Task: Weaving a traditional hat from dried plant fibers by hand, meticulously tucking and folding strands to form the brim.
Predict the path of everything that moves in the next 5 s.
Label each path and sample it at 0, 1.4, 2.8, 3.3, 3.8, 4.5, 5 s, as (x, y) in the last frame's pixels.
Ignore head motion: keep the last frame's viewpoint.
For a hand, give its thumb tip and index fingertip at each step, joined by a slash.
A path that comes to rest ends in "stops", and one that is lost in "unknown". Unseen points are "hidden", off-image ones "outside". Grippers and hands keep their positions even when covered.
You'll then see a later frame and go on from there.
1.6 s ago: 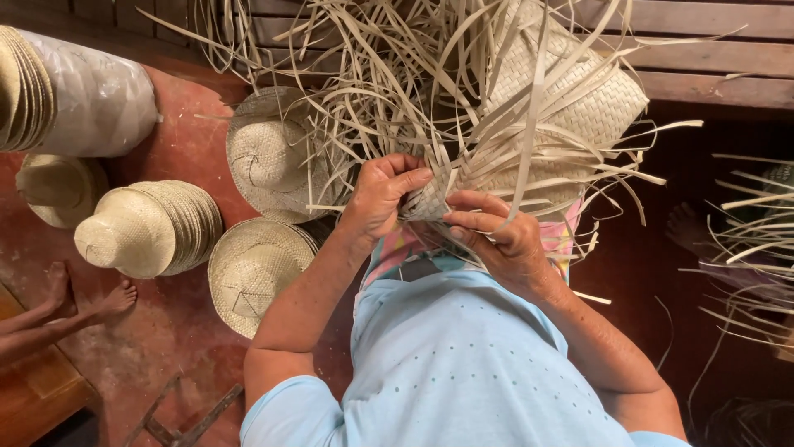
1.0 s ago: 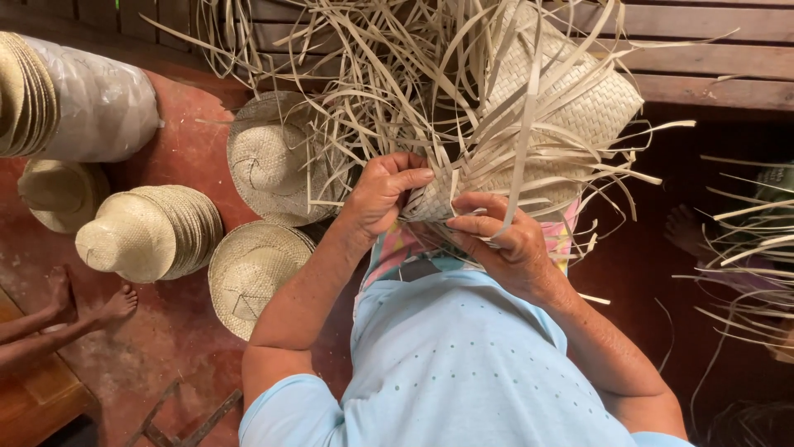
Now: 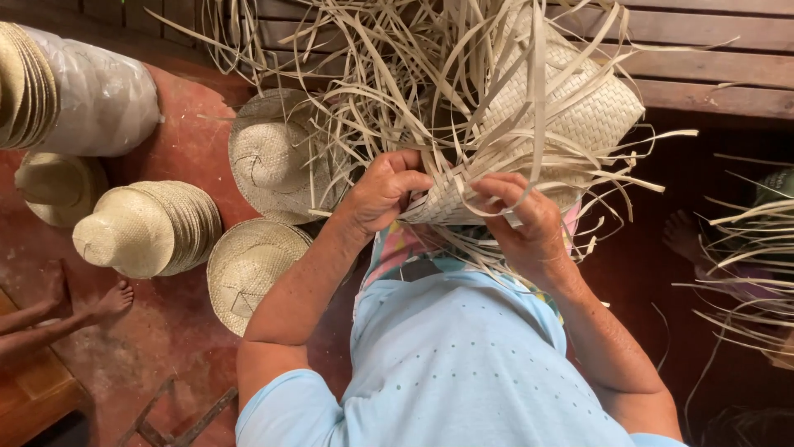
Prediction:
left hand: (446, 180)/(425, 182) (445, 187)/(435, 179) (451, 141)/(456, 169) (473, 174)/(466, 172) (477, 180)/(460, 141) (344, 67)/(341, 71) (445, 202)/(428, 200)
right hand: (479, 204)/(469, 190) (447, 182)/(443, 175) (617, 203)/(645, 200) (468, 176)/(470, 159) (475, 208)/(476, 202) (581, 216)/(579, 224) (535, 159)/(527, 142)

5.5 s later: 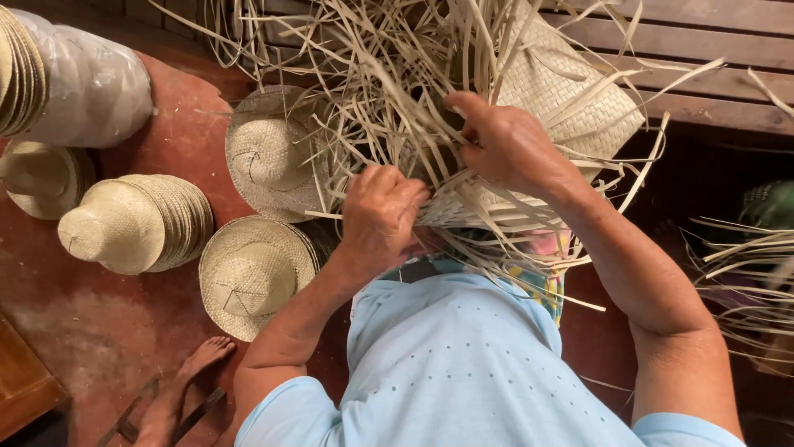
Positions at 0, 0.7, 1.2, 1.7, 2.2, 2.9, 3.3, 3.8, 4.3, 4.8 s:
left hand: (429, 192)/(420, 190) (376, 62)/(381, 53) (456, 188)/(454, 178) (403, 156)/(405, 138) (344, 112)/(340, 84) (442, 202)/(434, 195) (454, 214)/(450, 204) (473, 198)/(469, 191) (465, 189)/(463, 173) (461, 190)/(462, 178)
right hand: (473, 153)/(454, 111) (517, 170)/(525, 143) (470, 211)/(475, 206) (472, 212)/(477, 207) (471, 209)/(478, 207) (475, 215)/(478, 210) (494, 178)/(488, 177) (469, 189)/(475, 179) (475, 184)/(478, 176) (482, 189)/(488, 194)

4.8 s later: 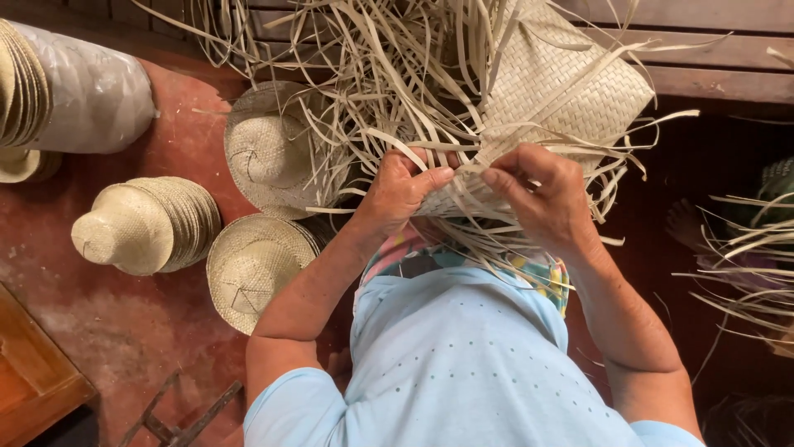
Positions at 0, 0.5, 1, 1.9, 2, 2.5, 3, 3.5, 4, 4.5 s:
left hand: (460, 177)/(460, 165) (458, 178)/(458, 172) (462, 176)/(461, 178) (456, 176)/(459, 162) (456, 175)/(459, 161) (453, 174)/(457, 161) (460, 167)/(455, 176) (452, 160)/(434, 181) (460, 172)/(446, 178) (469, 164)/(461, 154)
right hand: (482, 176)/(489, 180) (482, 146)/(485, 152) (457, 165)/(443, 157) (470, 153)/(471, 145) (472, 148)/(472, 139) (481, 177)/(468, 146) (484, 218)/(478, 215) (495, 215)/(490, 211) (470, 232)/(460, 231) (480, 173)/(486, 169)

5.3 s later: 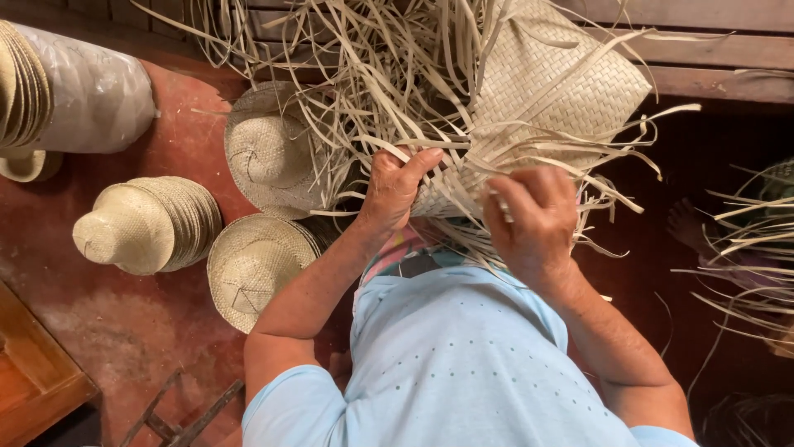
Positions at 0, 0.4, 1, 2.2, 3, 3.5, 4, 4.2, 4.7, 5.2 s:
partly woven straw hat with loose strands: (516, 119) (516, 121) (516, 120) (513, 119) (512, 120) (510, 121) (507, 120) (509, 121) (511, 123) (500, 125)
left hand: (440, 152)/(436, 171) (439, 160)/(436, 174) (443, 153)/(440, 149) (464, 186)/(453, 165) (418, 156)/(417, 192) (437, 192)/(428, 174) (434, 192)/(431, 176) (433, 194)/(435, 182) (427, 188)/(428, 178) (421, 183)/(425, 178)
right hand: (483, 187)/(487, 180) (442, 222)/(441, 219) (427, 231)/(432, 229) (486, 232)/(487, 230) (475, 160)/(475, 149) (471, 158)/(475, 149) (438, 171)/(429, 162) (441, 158)/(433, 154) (477, 189)/(465, 187) (422, 286)/(401, 301)

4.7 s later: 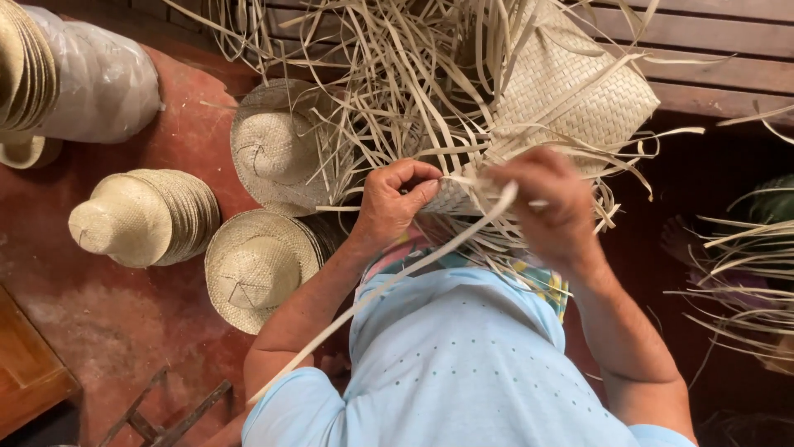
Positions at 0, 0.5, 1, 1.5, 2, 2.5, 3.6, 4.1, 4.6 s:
left hand: (441, 183)/(442, 174) (435, 178)/(439, 174) (441, 161)/(425, 154) (434, 186)/(435, 181) (435, 188)/(437, 182) (440, 184)/(442, 178) (436, 173)/(442, 177) (444, 177)/(446, 179) (439, 173)/(443, 173)
right hand: (493, 184)/(481, 182) (443, 270)/(421, 284) (449, 265)/(439, 264) (448, 264)/(430, 265) (520, 93)/(551, 122) (463, 181)/(472, 189) (444, 206)/(443, 201) (466, 205)/(473, 201) (467, 222)/(466, 219)

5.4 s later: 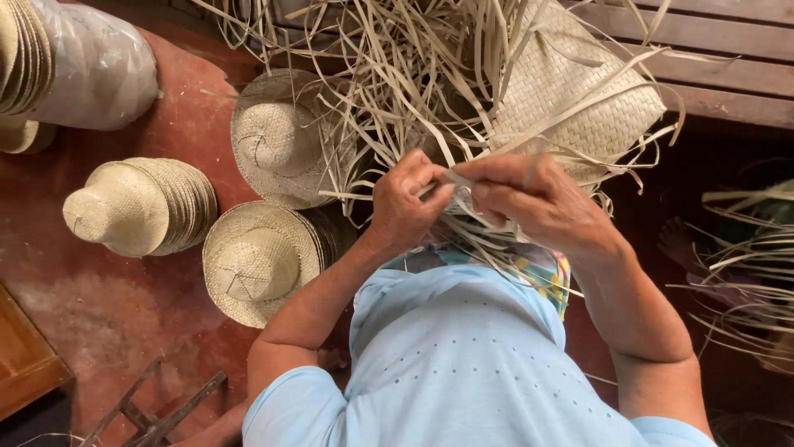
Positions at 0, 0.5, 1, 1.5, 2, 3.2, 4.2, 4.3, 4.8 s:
left hand: (452, 179)/(447, 180) (453, 176)/(447, 185) (460, 177)/(456, 183) (458, 169)/(448, 189) (462, 172)/(447, 191) (466, 166)/(457, 184) (456, 169)/(451, 185) (460, 169)/(459, 182) (484, 166)/(478, 163)
right hand: (485, 190)/(451, 181) (458, 174)/(475, 178) (486, 224)/(493, 218) (477, 199)/(489, 191) (478, 205)/(486, 200) (491, 168)/(496, 168) (460, 213)/(482, 206) (457, 225)/(472, 220) (489, 189)/(509, 191)

